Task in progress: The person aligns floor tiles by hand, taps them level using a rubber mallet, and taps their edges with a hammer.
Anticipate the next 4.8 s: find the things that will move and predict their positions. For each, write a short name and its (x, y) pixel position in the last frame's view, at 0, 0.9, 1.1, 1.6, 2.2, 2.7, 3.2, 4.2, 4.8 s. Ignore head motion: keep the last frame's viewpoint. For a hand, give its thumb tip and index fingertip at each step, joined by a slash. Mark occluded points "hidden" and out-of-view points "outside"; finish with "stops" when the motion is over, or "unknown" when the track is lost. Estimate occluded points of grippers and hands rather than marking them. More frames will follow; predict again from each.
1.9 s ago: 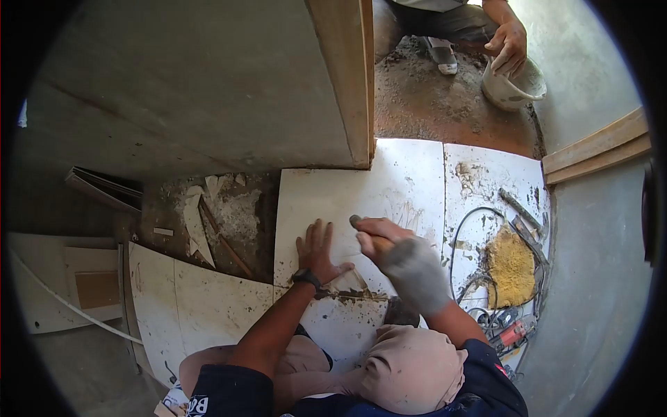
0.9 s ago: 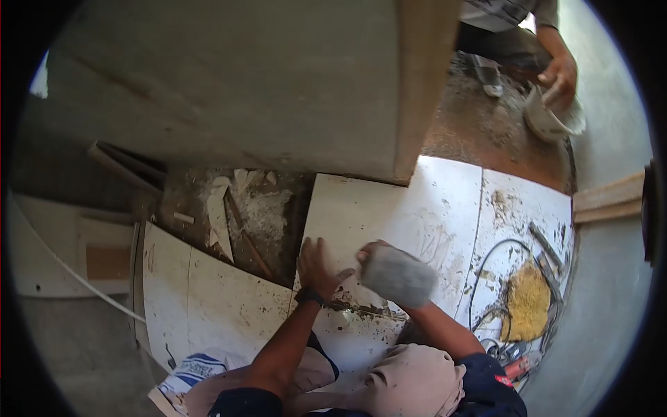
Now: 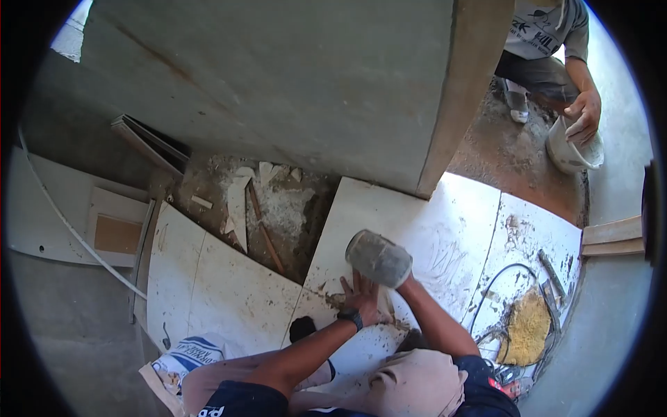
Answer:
rubber mallet with wooden handle: (379, 261) (372, 223) (369, 222) (352, 226) (365, 221) (367, 233) (375, 245) (342, 245) (333, 249)
right hand: (365, 261)/(371, 254) (393, 253)/(405, 254) (385, 251)/(398, 252) (375, 256)/(387, 251) (384, 250)/(397, 248) (391, 260)/(404, 259) (394, 270)/(408, 268) (371, 264)/(386, 258) (363, 276)/(376, 267)

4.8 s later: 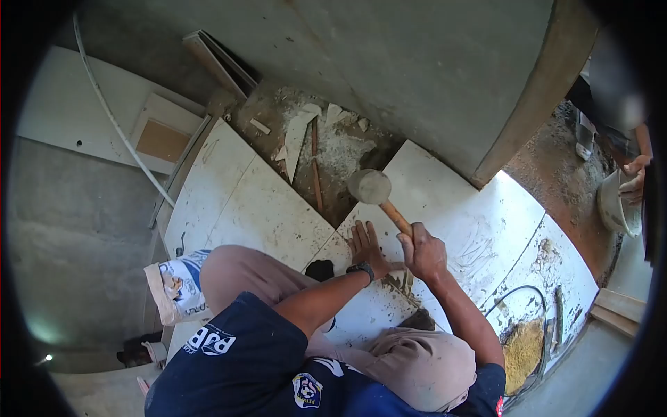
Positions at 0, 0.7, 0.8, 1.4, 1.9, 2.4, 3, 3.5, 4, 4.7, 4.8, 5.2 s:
rubber mallet with wooden handle: (381, 200) (376, 232) (374, 225) (396, 211) (415, 248) (452, 222) (467, 266) (445, 316) (453, 328) (448, 334) (444, 339) (452, 340)
left hand: (402, 267)/(366, 221) (406, 288)/(372, 242) (406, 287)/(373, 240) (405, 295)/(373, 246) (407, 303)/(417, 253) (411, 303)/(420, 248) (410, 301)/(421, 244) (408, 301)/(420, 243) (406, 306)/(417, 245) (411, 303)/(420, 244) unknown
right hand: (400, 235)/(415, 233) (400, 255)/(414, 251) (402, 251)/(417, 249) (417, 244)/(431, 244) (434, 273)/(447, 269) (452, 262)/(464, 267) (459, 297)/(470, 293) (442, 340)/(446, 346) (436, 354)/(439, 356) (436, 341)/(442, 342) (429, 356)/(434, 359) (433, 361)/(433, 367)

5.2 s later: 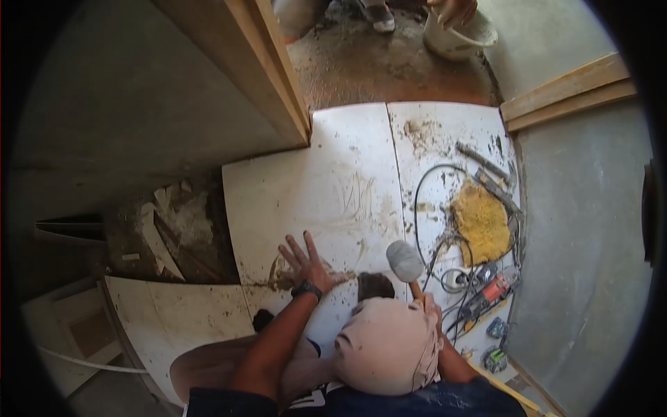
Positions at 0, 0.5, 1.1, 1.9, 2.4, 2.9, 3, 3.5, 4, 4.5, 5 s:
rubber mallet with wooden handle: (409, 271) (411, 246) (409, 266) (307, 194) (294, 195) (259, 182) (254, 182) (281, 206) (228, 228) (261, 228) (254, 173)
right hand: (411, 301)/(418, 302) (404, 276)/(409, 271) (415, 302)/(422, 303) (330, 221)/(346, 222) (318, 223)/(328, 219) (291, 205)/(306, 205) (284, 202)/(301, 201) (310, 231)/(320, 230) (269, 245)/(281, 234) (293, 239)/(303, 229) (280, 196)/(293, 193)

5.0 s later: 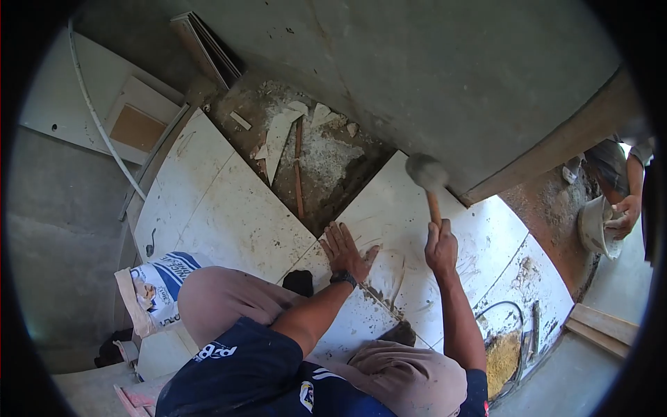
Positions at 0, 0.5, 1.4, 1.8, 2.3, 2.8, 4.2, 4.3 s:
rubber mallet with wooden handle: (429, 187) (430, 196) (354, 252) (381, 243) (427, 300) (431, 349) (424, 353) (427, 354)
left hand: (375, 247)/(340, 224) (375, 246)/(339, 223) (366, 271)/(328, 248) (370, 284)/(328, 248) (390, 307)/(407, 258) (394, 317)/(429, 265) unknown
right hand: (432, 222)/(436, 228) (429, 241)/(433, 246) (379, 280)/(393, 278) (397, 276)/(410, 278) (424, 331)/(431, 337) (414, 369)/(419, 370) (399, 376)/(405, 378) (396, 376)/(400, 379)

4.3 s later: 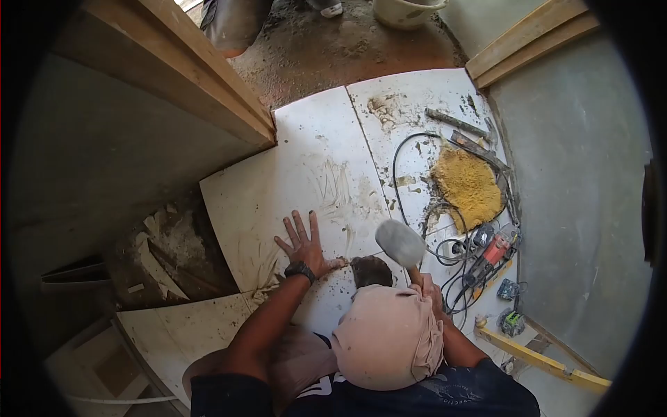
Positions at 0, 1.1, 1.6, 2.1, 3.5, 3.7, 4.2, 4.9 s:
rubber mallet with wooden handle: (404, 252) (420, 252) (422, 262) (417, 285) (401, 265) (410, 276) (399, 220) (334, 200)
left hand: (343, 275)/(309, 223) (366, 248)/(327, 196) (360, 250)/(327, 197) (343, 261)/(323, 209) (325, 246)/(325, 215) (330, 249)/(323, 215) (339, 250)/(310, 199) (328, 229)/(289, 181)
right hand: (406, 294)/(413, 289) (393, 225)/(385, 227) (391, 239)/(382, 233) (381, 271)/(375, 265) (362, 261)/(359, 264) (354, 258)/(350, 259) (352, 223)/(348, 221) (298, 195)/(302, 180)

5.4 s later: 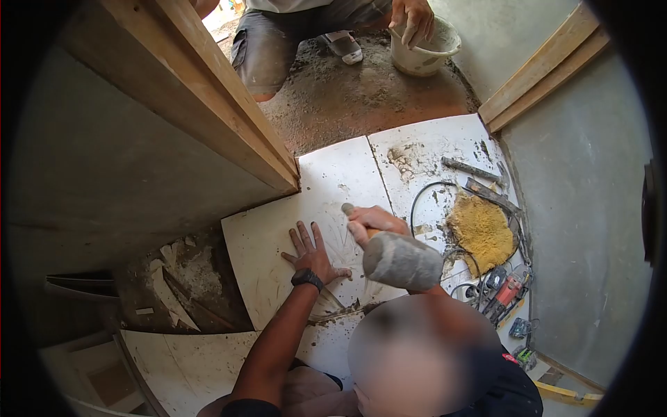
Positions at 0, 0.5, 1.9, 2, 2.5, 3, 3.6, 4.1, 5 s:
rubber mallet with wooden handle: (392, 253) (394, 232) (371, 206) (359, 207) (386, 205) (434, 197) (436, 196) (435, 196) (362, 199)
right hand: (352, 228)/(352, 225) (370, 230)/(371, 224) (377, 227)/(384, 229) (368, 228)/(376, 226) (392, 222)/(397, 223) (434, 221)/(437, 226) (435, 220)/(437, 226) (434, 220)/(437, 225) (374, 240)/(381, 212)

